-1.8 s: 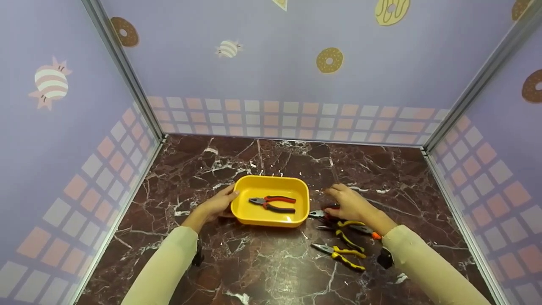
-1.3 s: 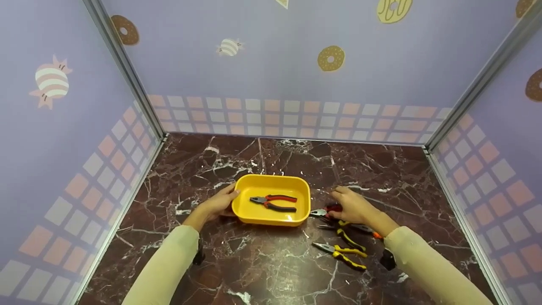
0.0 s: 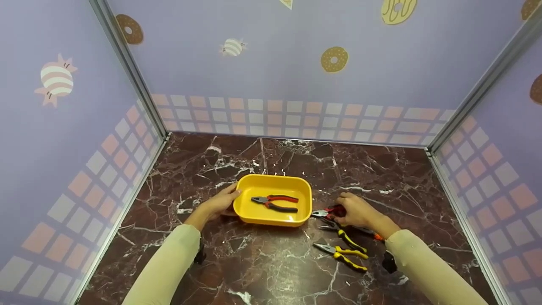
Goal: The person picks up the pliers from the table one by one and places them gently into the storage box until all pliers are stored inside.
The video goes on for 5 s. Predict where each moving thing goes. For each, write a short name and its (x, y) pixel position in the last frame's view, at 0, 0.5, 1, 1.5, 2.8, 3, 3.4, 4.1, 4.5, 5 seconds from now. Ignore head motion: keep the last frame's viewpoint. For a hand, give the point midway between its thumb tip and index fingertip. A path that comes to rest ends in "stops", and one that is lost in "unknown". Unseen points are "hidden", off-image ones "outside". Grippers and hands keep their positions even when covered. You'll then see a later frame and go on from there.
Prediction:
red and black pliers: (332, 213) (332, 213) (332, 213) (331, 212) (332, 211) (332, 209) (333, 206) (333, 203) stops
right hand: (332, 210) (330, 209) (329, 209) (330, 209) (331, 210) (331, 208) (333, 205) (332, 199) stops

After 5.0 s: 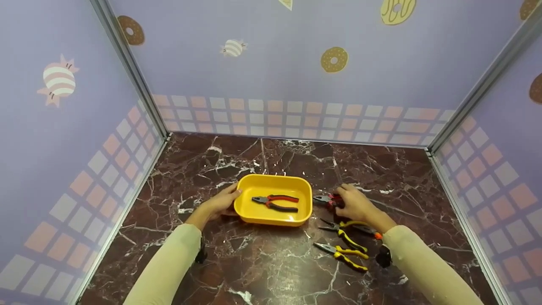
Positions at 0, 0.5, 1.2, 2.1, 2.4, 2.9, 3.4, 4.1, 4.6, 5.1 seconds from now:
red and black pliers: (334, 201) (333, 199) (333, 196) (333, 193) (333, 193) (331, 193) (325, 195) (320, 195) stops
right hand: (333, 198) (329, 196) (330, 194) (332, 192) (332, 191) (330, 191) (325, 193) (319, 193) (317, 194) (315, 195)

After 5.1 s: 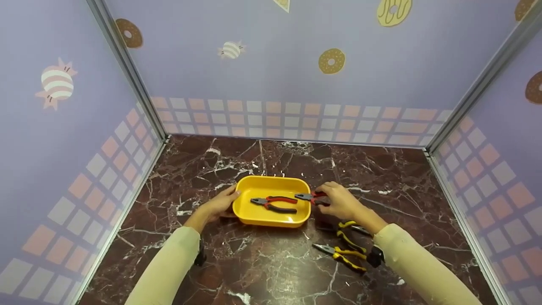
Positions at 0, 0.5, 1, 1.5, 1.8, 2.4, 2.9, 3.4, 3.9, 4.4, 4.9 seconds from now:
red and black pliers: (315, 198) (313, 197) (312, 197) (310, 197) (309, 197) (306, 197) (304, 198) (302, 197) (299, 198) (296, 198) (295, 197)
right hand: (314, 196) (311, 195) (310, 195) (309, 194) (306, 195) (304, 195) (302, 196) (300, 195) (297, 194) (294, 195) (293, 194)

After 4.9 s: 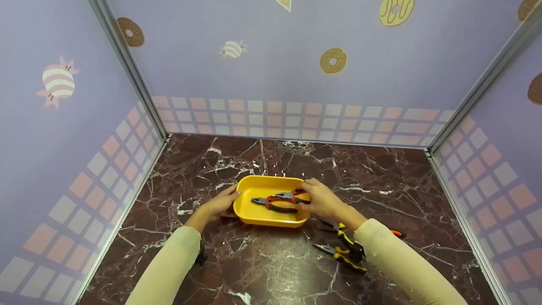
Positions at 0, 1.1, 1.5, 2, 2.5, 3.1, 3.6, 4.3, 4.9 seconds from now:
red and black pliers: (296, 197) (289, 200) (288, 201) (285, 201) (280, 204) (273, 205) stops
right hand: (294, 194) (288, 198) (287, 199) (283, 199) (278, 201) (271, 204) stops

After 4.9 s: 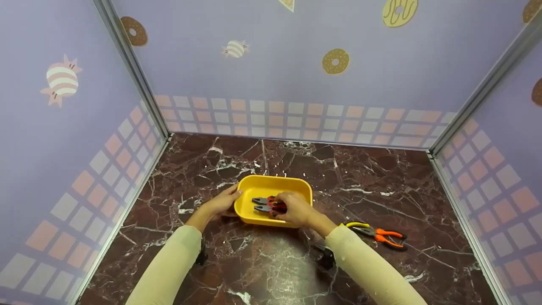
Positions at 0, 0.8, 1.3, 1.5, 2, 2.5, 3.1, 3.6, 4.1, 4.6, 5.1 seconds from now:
right hand: (271, 206) (270, 206) (271, 207) (271, 207) (271, 207) (272, 205) (271, 203) (273, 201) (272, 200) (272, 199) (279, 195)

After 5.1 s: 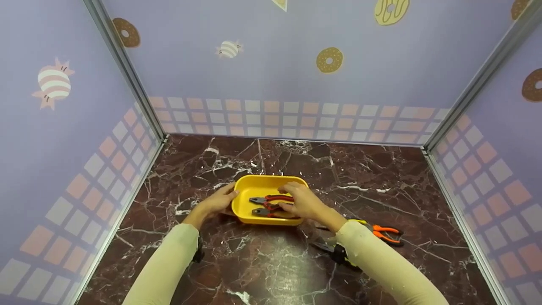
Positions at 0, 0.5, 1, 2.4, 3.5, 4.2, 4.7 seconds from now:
right hand: (275, 194) (283, 189) (286, 187) (293, 190) (299, 195) (305, 201) (311, 204)

